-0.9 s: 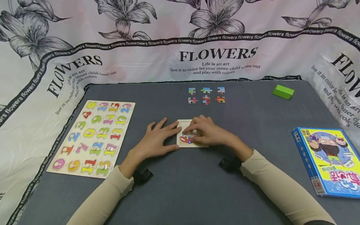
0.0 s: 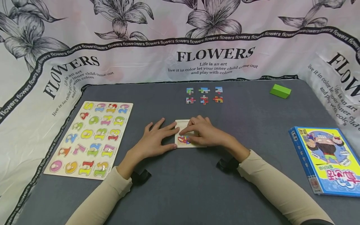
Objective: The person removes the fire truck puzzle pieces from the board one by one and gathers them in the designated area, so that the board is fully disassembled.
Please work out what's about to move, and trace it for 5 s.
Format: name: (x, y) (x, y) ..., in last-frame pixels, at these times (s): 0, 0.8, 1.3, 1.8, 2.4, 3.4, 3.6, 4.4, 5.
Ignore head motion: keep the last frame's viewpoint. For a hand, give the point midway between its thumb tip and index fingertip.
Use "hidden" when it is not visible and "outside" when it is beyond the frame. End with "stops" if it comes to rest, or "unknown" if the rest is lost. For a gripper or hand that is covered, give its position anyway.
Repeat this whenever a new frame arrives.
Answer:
red and white striped jigsaw corner piece: (182, 139) (182, 140) (182, 140) (182, 140) (182, 138) (184, 133) (185, 132) (192, 122) (191, 117)
right hand: (187, 137) (187, 137) (187, 137) (187, 137) (185, 140) (187, 134) (189, 132) (194, 122) (194, 116)

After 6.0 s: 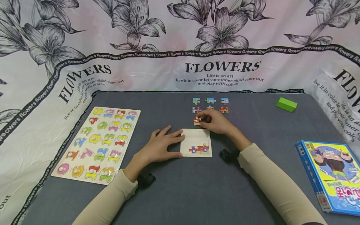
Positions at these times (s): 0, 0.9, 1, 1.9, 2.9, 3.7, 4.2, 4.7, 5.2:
right hand: (201, 120) (200, 120) (200, 120) (205, 126) (200, 145) (199, 148) stops

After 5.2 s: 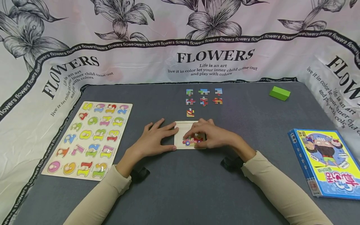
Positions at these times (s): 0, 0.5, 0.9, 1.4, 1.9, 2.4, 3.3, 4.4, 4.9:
red jigsaw edge piece with blue wheel: (189, 142) (189, 142) (190, 139) (194, 130) (201, 122) (204, 117) (205, 114) stops
right hand: (192, 143) (191, 143) (192, 139) (197, 130) (203, 123) (206, 118) (206, 114) stops

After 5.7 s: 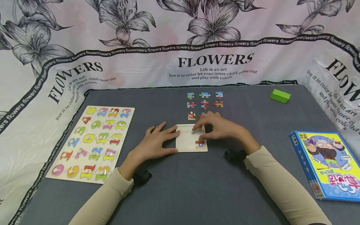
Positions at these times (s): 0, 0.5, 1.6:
right hand: (199, 135) (201, 145) unknown

